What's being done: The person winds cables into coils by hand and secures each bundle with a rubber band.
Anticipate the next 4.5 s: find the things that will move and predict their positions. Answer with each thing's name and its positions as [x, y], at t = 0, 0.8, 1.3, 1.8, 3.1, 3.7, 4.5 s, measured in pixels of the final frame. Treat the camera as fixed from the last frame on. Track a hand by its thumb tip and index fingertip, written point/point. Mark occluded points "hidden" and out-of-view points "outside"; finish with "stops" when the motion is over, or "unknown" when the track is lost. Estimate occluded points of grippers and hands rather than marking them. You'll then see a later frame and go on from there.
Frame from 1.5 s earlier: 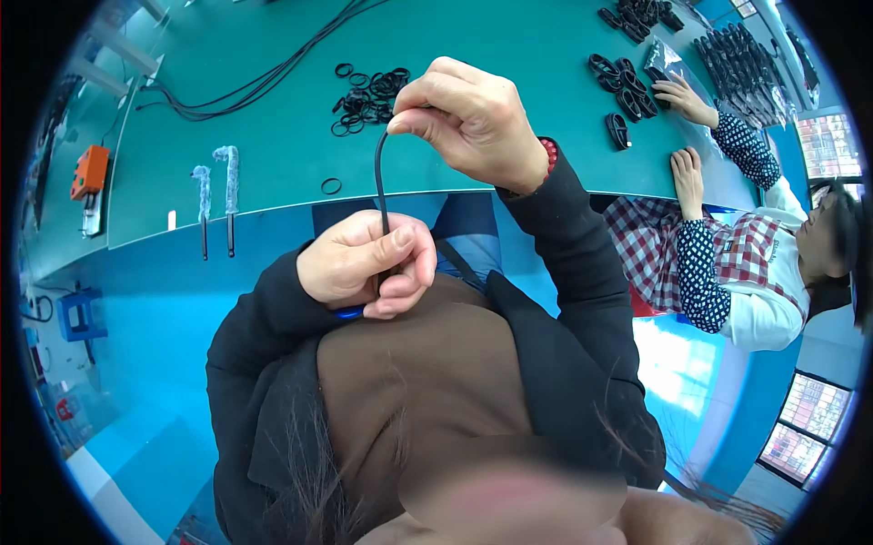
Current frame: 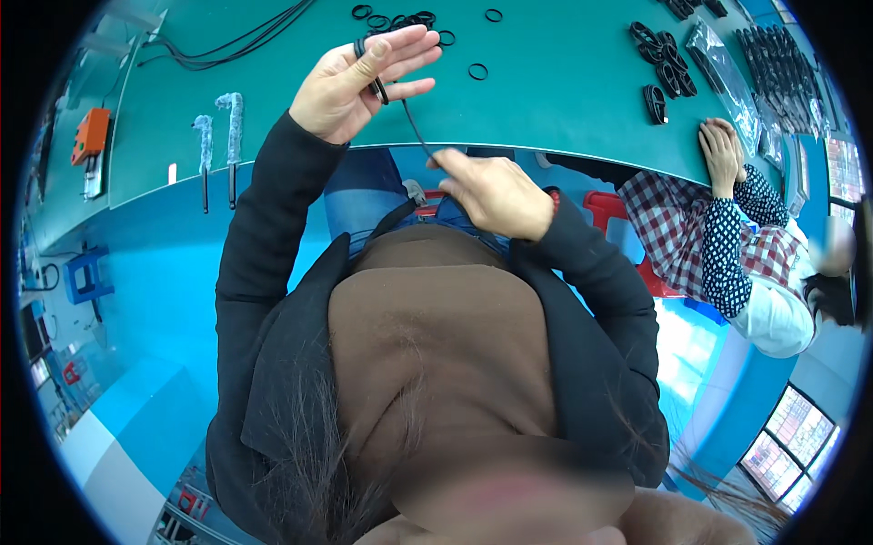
black cable: [378, 86] [415, 96] [463, 91] [549, 82] [444, 105] [441, 135] [416, 84]
left hand: [382, 39]/[429, 34] [424, 94]/[463, 103] [480, 96]/[488, 75] [555, 96]/[543, 94] [446, 114]/[470, 97] [456, 142]/[473, 144] [417, 46]/[446, 35]
right hand: [448, 180]/[444, 164] [455, 89]/[450, 92] [479, 181]/[498, 174] [577, 102]/[581, 102] [470, 141]/[496, 135] [473, 124]/[481, 118] [497, 183]/[489, 167]

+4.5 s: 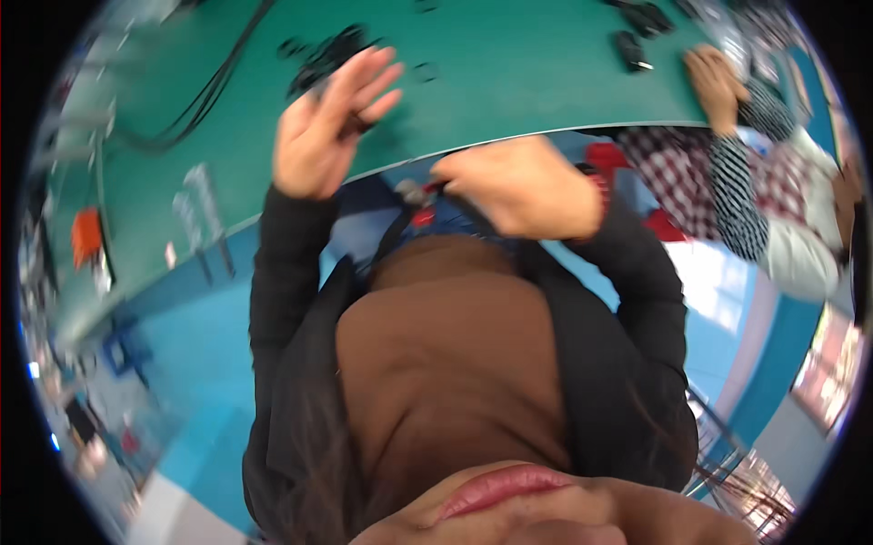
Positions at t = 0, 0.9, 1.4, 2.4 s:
black cable: [349, 123] [404, 118] [404, 117] [411, 96]
left hand: [335, 84]/[369, 54] [419, 124]/[446, 127] [421, 134]/[421, 147] [392, 128]/[396, 113]
right hand: [464, 198]/[451, 185] [413, 88]/[377, 116] [385, 129]/[380, 135] [391, 107]/[390, 100]

